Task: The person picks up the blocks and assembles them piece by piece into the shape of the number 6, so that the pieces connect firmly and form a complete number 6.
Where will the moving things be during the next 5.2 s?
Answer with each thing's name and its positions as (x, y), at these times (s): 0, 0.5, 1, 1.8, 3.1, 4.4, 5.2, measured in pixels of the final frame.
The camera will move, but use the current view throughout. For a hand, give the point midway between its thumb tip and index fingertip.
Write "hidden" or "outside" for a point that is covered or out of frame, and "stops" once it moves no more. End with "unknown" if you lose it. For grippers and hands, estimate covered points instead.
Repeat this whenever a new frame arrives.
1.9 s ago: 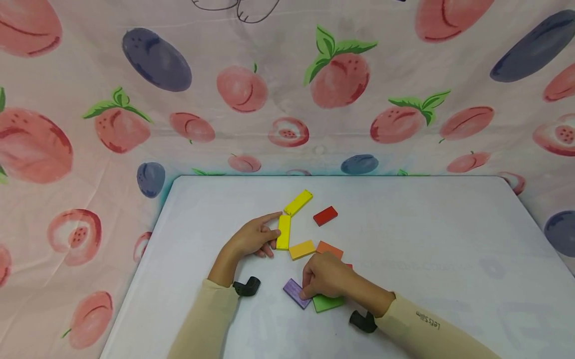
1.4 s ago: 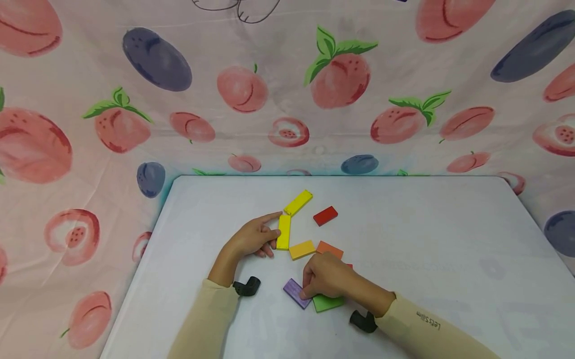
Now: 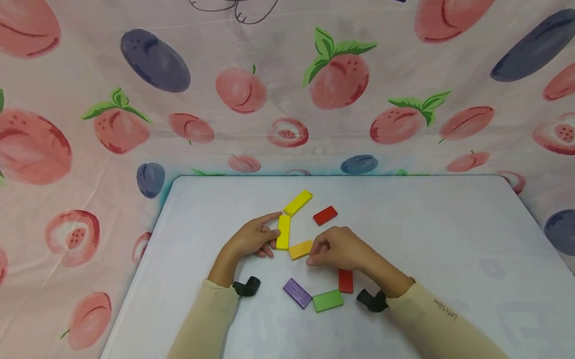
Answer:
red rectangular block: (325, 215) (325, 215) (324, 215) (325, 216) (333, 222) (309, 249) (288, 264)
right hand: (311, 261) (327, 229) (333, 218) (332, 215) (343, 223) (316, 254) (296, 272)

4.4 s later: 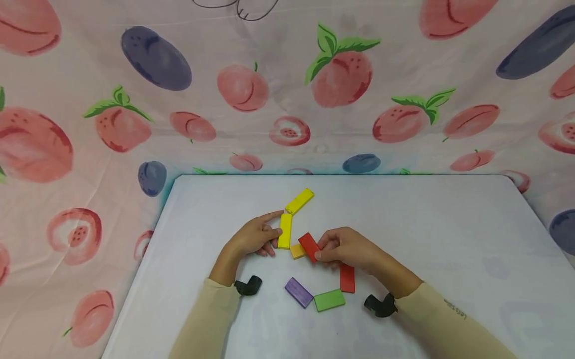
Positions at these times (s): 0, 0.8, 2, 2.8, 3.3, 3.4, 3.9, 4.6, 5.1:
red rectangular block: (311, 248) (290, 263) stops
right hand: (318, 254) (297, 271) (289, 273) (290, 268) stops

